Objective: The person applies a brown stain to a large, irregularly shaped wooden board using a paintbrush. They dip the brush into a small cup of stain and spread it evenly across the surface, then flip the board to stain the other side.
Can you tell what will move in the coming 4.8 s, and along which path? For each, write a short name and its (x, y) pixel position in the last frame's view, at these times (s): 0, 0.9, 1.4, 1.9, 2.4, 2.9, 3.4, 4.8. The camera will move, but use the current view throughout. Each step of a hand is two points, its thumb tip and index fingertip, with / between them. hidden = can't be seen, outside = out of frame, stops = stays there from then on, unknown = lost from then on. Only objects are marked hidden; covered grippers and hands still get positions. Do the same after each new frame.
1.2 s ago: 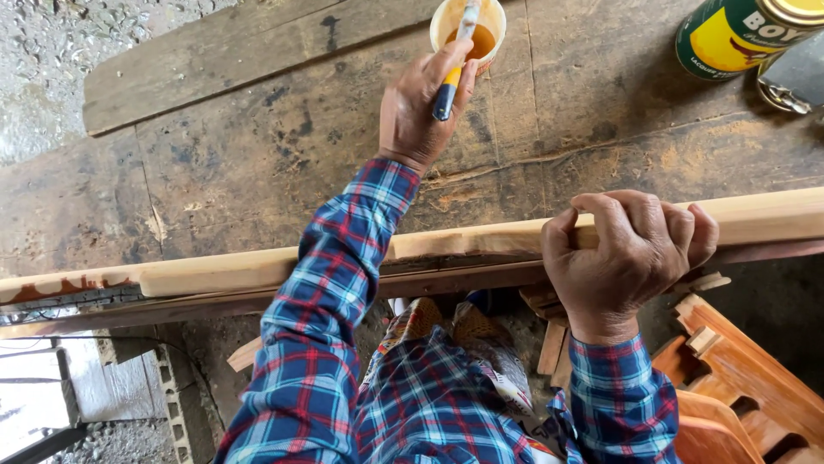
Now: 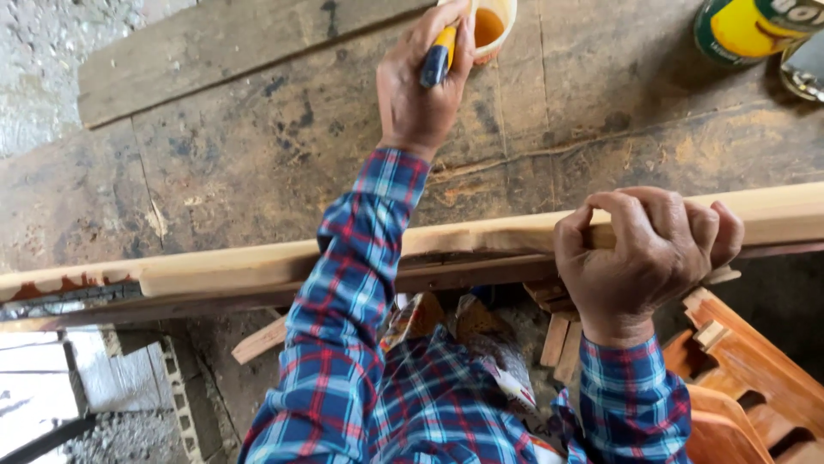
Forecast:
paintbrush with yellow and dark blue handle: (449, 28) (449, 20) (429, 26) (437, 12) (451, 18) (436, 15) (381, 11) (281, 54)
left hand: (464, 27)/(459, 10) (465, 20)/(464, 3) (450, 6)/outside (459, 2)/outside (465, 7)/outside (453, 9)/outside outside/(396, 10) (268, 35)/(315, 39)
right hand: (595, 205)/(589, 212) (593, 203)/(587, 210) (594, 205)/(587, 210) (598, 205)/(591, 210) (601, 205)/(592, 209) (597, 204)/(587, 212) (593, 206)/(587, 213) (602, 210)/(603, 196)

